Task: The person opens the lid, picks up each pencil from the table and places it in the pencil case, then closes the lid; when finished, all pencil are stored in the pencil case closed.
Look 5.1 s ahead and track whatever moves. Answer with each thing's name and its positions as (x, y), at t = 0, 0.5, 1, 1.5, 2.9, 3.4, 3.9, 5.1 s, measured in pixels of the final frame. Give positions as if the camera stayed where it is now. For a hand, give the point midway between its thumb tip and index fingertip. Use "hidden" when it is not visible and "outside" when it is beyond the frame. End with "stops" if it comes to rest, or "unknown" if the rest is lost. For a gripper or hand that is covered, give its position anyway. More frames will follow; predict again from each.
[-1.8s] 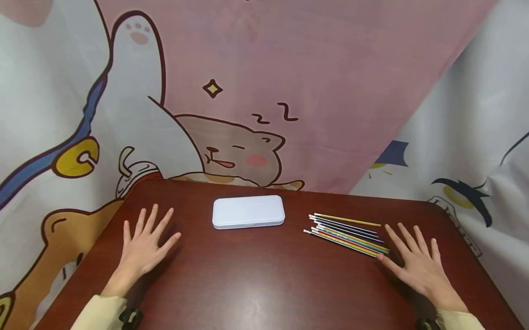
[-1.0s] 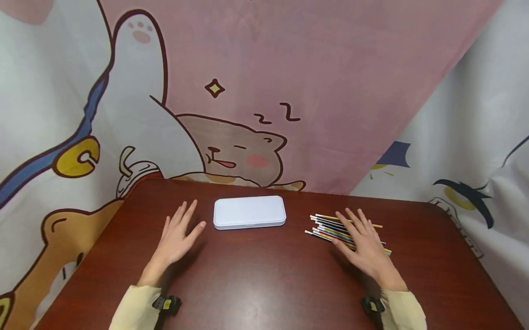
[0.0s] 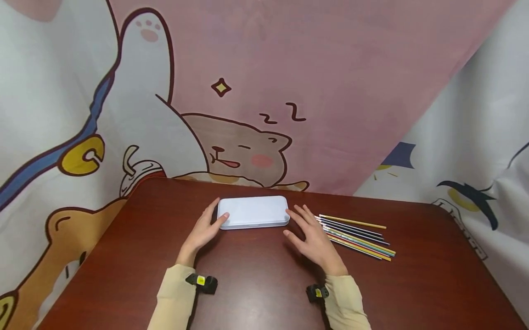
white pencil case: (254, 212) (253, 212) (253, 212) (253, 215) (246, 219) (246, 219) (246, 219) (253, 222)
left hand: (228, 207) (233, 214) (232, 213) (234, 216) (232, 214) (232, 215) (231, 214) (234, 221)
right hand: (291, 222) (265, 218) (258, 224) (259, 228) (260, 221) (259, 221) (258, 219) (280, 223)

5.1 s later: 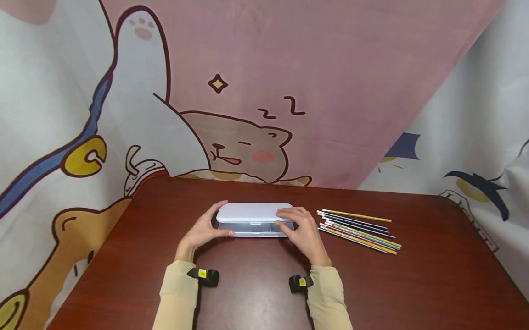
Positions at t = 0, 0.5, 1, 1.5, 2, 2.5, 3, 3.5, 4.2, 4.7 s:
white pencil case: (255, 219) (255, 220) (256, 213) (256, 208) (256, 207) (257, 207) stops
right hand: (282, 220) (283, 205) (293, 188) (292, 183) (294, 188) (299, 197) (326, 206) (351, 215) (373, 221) (382, 219)

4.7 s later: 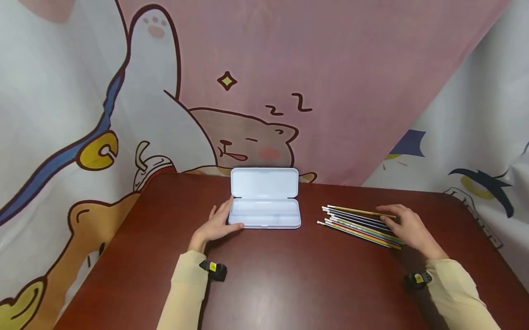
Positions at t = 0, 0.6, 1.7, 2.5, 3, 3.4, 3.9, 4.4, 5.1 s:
yellow pencil: (362, 211) (362, 210) (359, 214) (359, 211) (353, 208) (345, 205) (329, 204) (310, 204) (286, 208)
right hand: (386, 215) (389, 216) (387, 222) (387, 217) (382, 213) (374, 210) (356, 207) (337, 206) (312, 205)

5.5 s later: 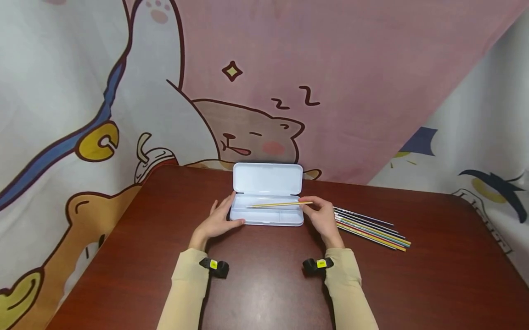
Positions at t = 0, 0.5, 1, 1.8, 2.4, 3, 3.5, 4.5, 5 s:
yellow pencil: (279, 205) (269, 205) (265, 208) (268, 201) stops
right hand: (306, 203) (296, 204) (296, 203) (330, 205) (357, 207) (382, 215) (390, 220) stops

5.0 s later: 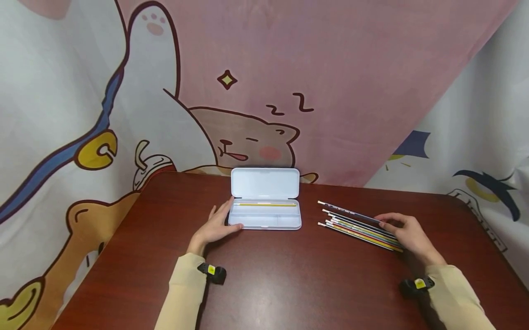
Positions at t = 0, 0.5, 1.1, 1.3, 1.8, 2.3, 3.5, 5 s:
dark blue pencil: (353, 214) (341, 217) (322, 220) (313, 219) (292, 220) (277, 215) (262, 212) hidden
right hand: (385, 221) (374, 224) (355, 226) (347, 226) (326, 223) (310, 215) (292, 211) (296, 214)

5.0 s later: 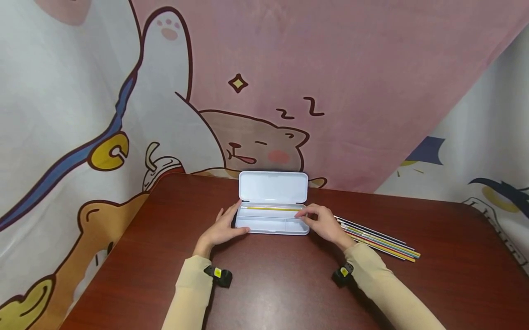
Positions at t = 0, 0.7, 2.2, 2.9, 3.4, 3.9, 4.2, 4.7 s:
dark green pencil: (369, 229) (369, 229) (369, 229) (368, 229) (369, 227) (369, 224) (369, 221) (356, 218)
right hand: (304, 219) (323, 229) (382, 232) (395, 235) (396, 235) (396, 233) (395, 230) (381, 227)

